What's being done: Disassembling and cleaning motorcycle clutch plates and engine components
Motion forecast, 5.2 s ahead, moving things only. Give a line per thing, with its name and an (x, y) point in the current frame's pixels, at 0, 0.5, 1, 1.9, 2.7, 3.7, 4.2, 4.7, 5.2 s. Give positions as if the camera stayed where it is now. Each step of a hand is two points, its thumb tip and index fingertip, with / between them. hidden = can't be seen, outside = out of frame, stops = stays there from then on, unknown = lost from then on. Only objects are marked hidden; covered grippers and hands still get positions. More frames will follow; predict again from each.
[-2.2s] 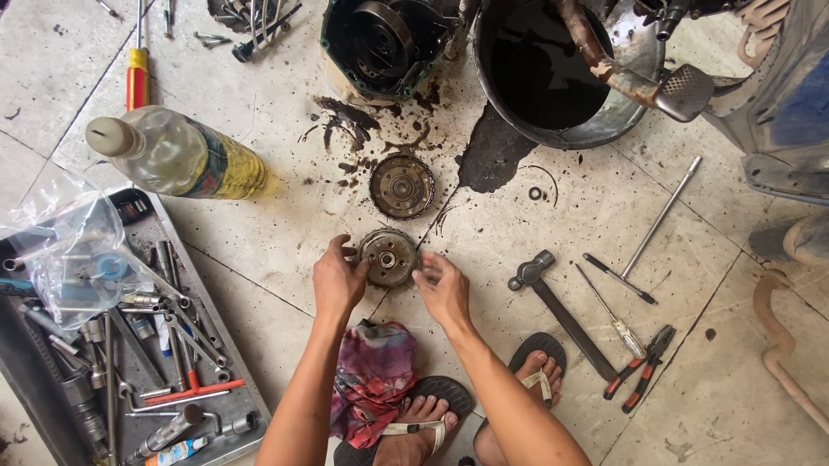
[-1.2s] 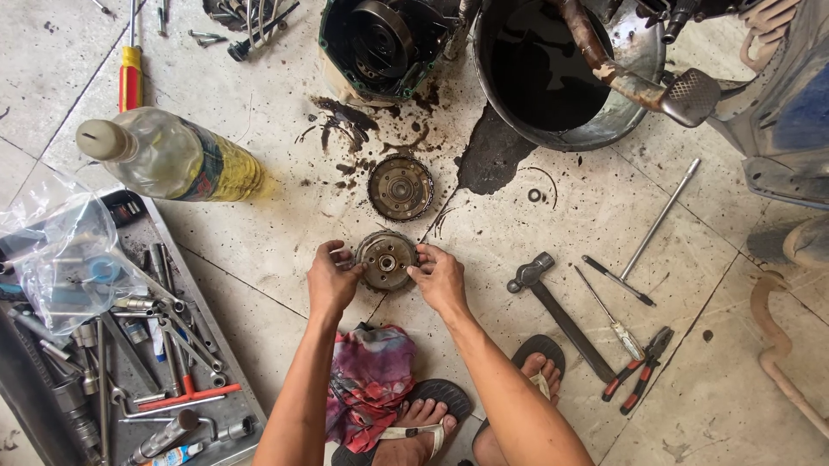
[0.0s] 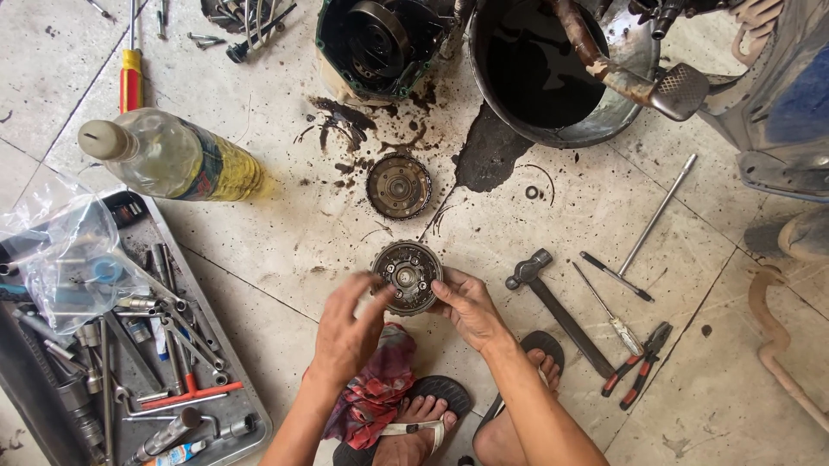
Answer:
round metal clutch hub assembly: (407, 277) (397, 287) (334, 259) (326, 114) (341, 141) (358, 153) (361, 151) (359, 148) (357, 146)
red patterned rag: (373, 388) (373, 388) (343, 383) (287, 306) hidden hidden hidden hidden hidden
steel clutch drum: (374, 39) (374, 39) (374, 39) (374, 39) outside (524, 112) (530, 156) (530, 143) (530, 143)
left hand: (379, 304)/(396, 286) (371, 292)/(375, 279) (306, 277)/(313, 265) (298, 101)/(295, 114) (313, 142)/(325, 142) (328, 154)/(338, 151) stops
right hand: (433, 284)/(429, 268) (426, 291)/(423, 267) (381, 379)/(368, 375) (437, 163)/(439, 148) (422, 9)/(434, 15) (538, 148)/(540, 162) (549, 183)/(547, 192) (507, 100)/(519, 78) outside

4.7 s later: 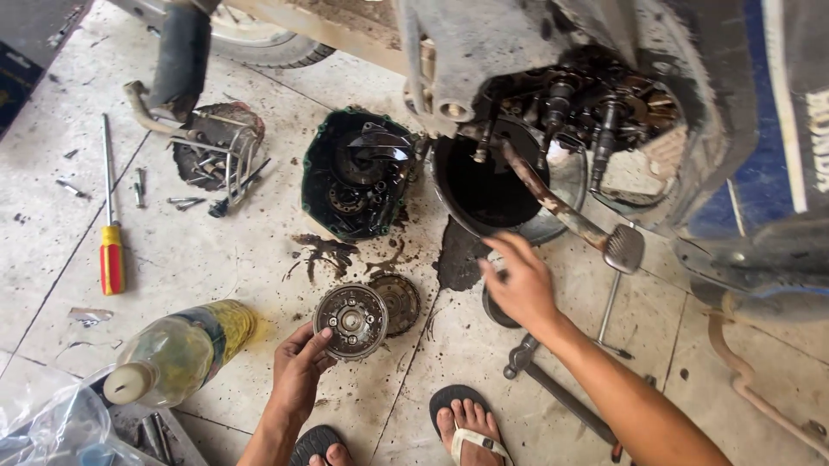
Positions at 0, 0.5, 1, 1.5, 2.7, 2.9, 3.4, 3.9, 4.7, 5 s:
round metal clutch hub assembly: (351, 321) (349, 321) (346, 317) (359, 313) (347, 315) (342, 314) (351, 316) (370, 313) (363, 314) (360, 314)
dark flat metal plate: (382, 142) (373, 143) (565, 303) (552, 319) (558, 297) stops
dark oily round gear: (361, 160) (361, 160) (361, 160) (361, 160) (362, 179) (464, 278) (571, 304) (571, 312) hidden hidden
left hand: (326, 335)/(330, 321) (325, 335)/(332, 321) (321, 333)/(328, 317) (336, 326)/(342, 313) (322, 329)/(331, 315) (313, 329)/(323, 318) (323, 330)/(330, 317) (345, 327)/(350, 314) (342, 328)/(347, 315) (337, 327)/(344, 313)
right hand: (482, 264)/(487, 238) (375, 139)/(374, 134) (576, 319)/(581, 281) (546, 314)/(556, 279) (362, 212)/(387, 168) (459, 311)/(485, 261) (556, 321)/(592, 309) (561, 312)/(589, 303) (393, 177)/(380, 176) (385, 184)/(375, 172)

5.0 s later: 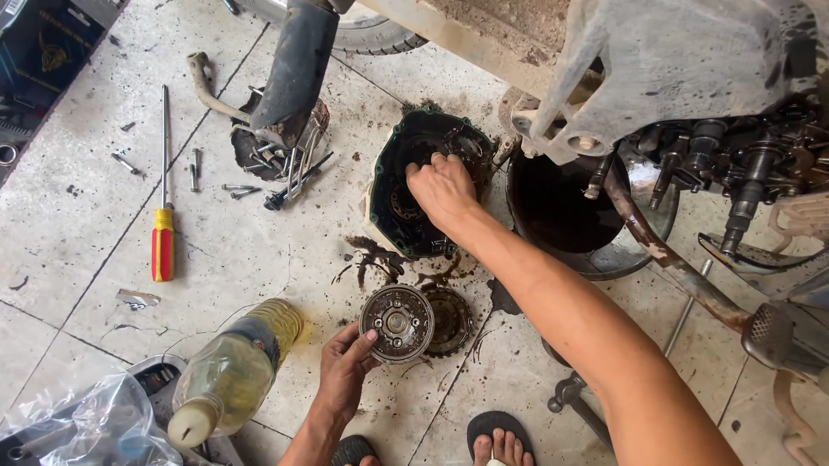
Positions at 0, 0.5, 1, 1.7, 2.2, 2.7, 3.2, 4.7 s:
round metal clutch hub assembly: (396, 324) (394, 324) (403, 326) (417, 331) (406, 323) (403, 322) (406, 326) (414, 340)
thin metal clutch ring: hidden (440, 166) (418, 320) (419, 330) hidden hidden hidden hidden
small round lifter plate with bearing: (407, 205) (407, 205) (407, 205) (407, 205) (401, 199) (427, 232) (415, 325) (416, 347)
left hand: (373, 336)/(380, 321) (371, 338)/(377, 322) (376, 339)/(384, 321) (392, 346)/(398, 323) (384, 334)/(389, 315) (380, 335)/(385, 317) (382, 337)/(393, 316) (395, 348)/(400, 326)
right hand: (433, 187)/(423, 172) (459, 171)/(463, 161) (462, 327)/(477, 311) (455, 329)/(466, 305) (418, 208)/(411, 210) (447, 240)/(440, 212) (433, 331)/(430, 291) (452, 353)/(403, 323)

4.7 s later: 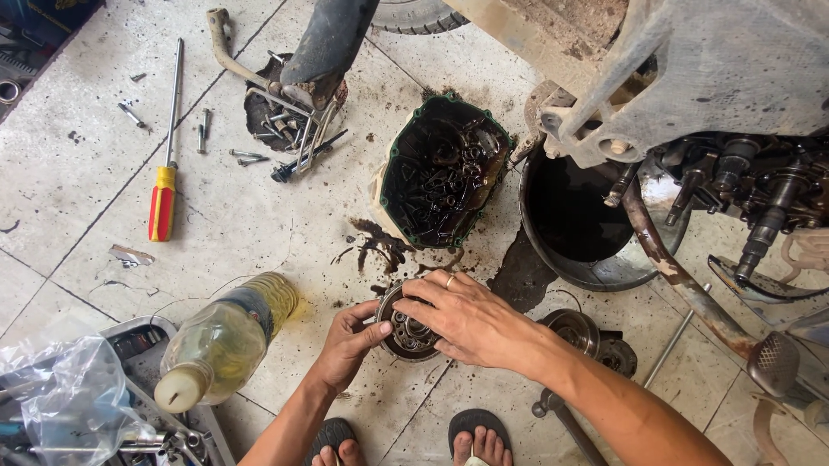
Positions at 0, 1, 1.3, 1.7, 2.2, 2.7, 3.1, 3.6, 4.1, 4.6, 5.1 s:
round metal clutch hub assembly: (409, 324) (414, 318) (399, 312) (389, 314) stops
small round lifter plate with bearing: (413, 328) (417, 318) (400, 314) (390, 316) stops
left hand: (389, 329)/(396, 308) (403, 335)/(401, 305) (386, 328)/(386, 299) (378, 329)/(379, 300) (372, 333)/(373, 304) stops
right hand: (446, 339)/(401, 304) (438, 328)/(445, 268) (442, 216)/(438, 193) (414, 165)/(421, 175) (425, 168)/(424, 177) (424, 172)/(419, 178) (419, 179)/(418, 184) (430, 169)/(425, 178) (416, 164)/(415, 175) (445, 150)/(434, 143) (422, 165)/(416, 174)

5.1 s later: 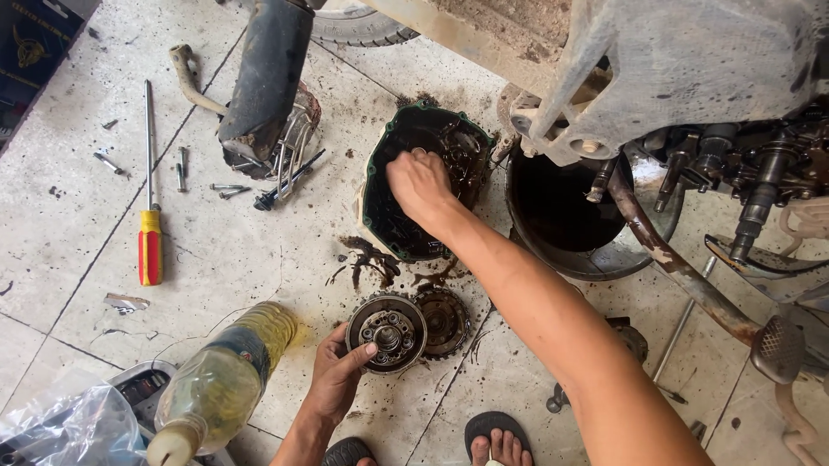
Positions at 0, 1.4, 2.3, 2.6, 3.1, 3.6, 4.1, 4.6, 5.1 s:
round metal clutch hub assembly: (386, 333) (387, 333) (383, 330) (382, 330) (382, 334) (380, 333) (376, 349) stops
small round lifter plate with bearing: (386, 335) (387, 336) (384, 334) (383, 333) (383, 337) (381, 336) (377, 353) stops
oily engine cover with green gasket: (425, 180) (425, 180) (425, 180) (423, 183) (414, 183) (392, 193) (406, 240) (404, 247) (404, 247)
small oily bolts: hidden (438, 177) (454, 188) hidden hidden hidden hidden hidden hidden
left hand: (375, 352)/(375, 324) (375, 351)/(375, 325) (372, 347)/(372, 319) (372, 347)/(372, 319) (372, 350)/(371, 323) (369, 348)/(370, 320) (367, 365)/(368, 339) stops
right hand: (409, 172)/(403, 182) (441, 185)/(455, 185) (461, 201)/(444, 170) (483, 237)/(456, 214) (452, 228)/(454, 224) (410, 244)/(418, 240) (399, 303)/(401, 282) (430, 297)/(410, 273) (439, 244)/(407, 220)

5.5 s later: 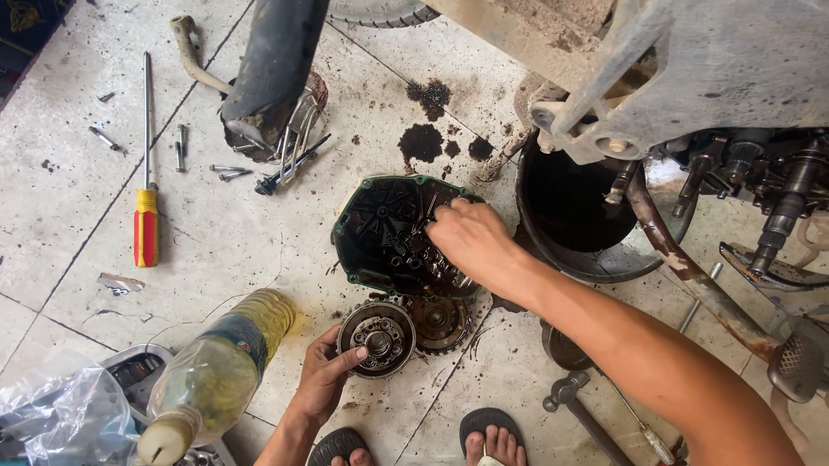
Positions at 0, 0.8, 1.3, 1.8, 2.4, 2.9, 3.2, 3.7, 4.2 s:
right hand: (459, 230)/(458, 238) (468, 254)/(458, 264) (421, 231)/(423, 223) (420, 247)/(420, 255) (433, 246)/(419, 229) (439, 249)/(439, 254) (433, 251)/(424, 249) (454, 235)/(448, 230) (419, 327)/(402, 317)

